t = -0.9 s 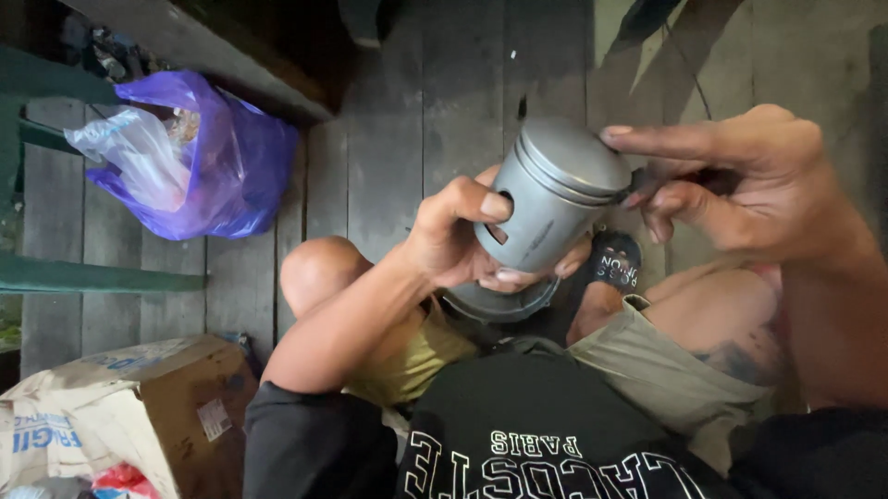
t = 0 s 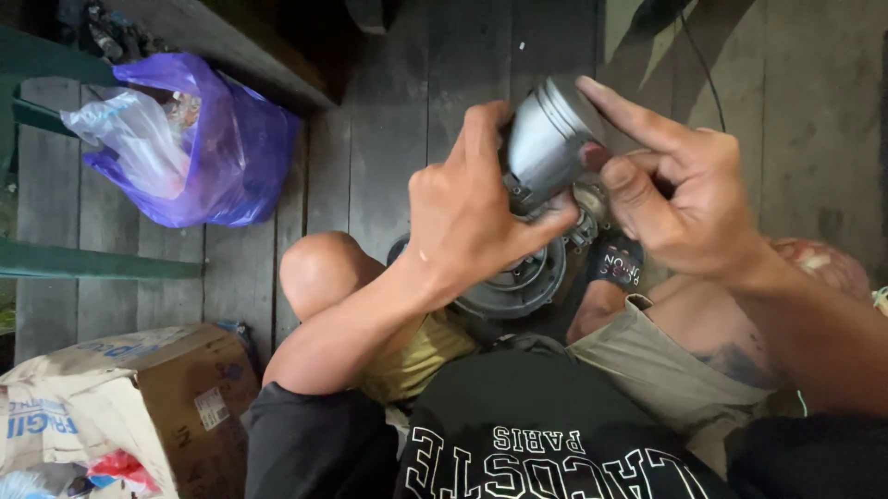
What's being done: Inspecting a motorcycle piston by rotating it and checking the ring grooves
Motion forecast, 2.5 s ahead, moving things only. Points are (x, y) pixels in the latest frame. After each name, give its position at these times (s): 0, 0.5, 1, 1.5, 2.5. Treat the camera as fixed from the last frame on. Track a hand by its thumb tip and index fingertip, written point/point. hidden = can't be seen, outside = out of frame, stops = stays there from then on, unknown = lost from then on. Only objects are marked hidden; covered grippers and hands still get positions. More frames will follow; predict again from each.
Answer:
silver motorcycle piston: (549, 144) (542, 185) (564, 187) (557, 157) (554, 201)
left hand: (565, 194)/(504, 115) (504, 189)/(583, 208) (524, 190)/(600, 202) (567, 202)/(533, 144) (535, 213)/(579, 237)
right hand: (608, 168)/(590, 86) (664, 204)/(623, 131) (671, 199)/(646, 139) (626, 181)/(622, 109) (661, 171)/(672, 222)

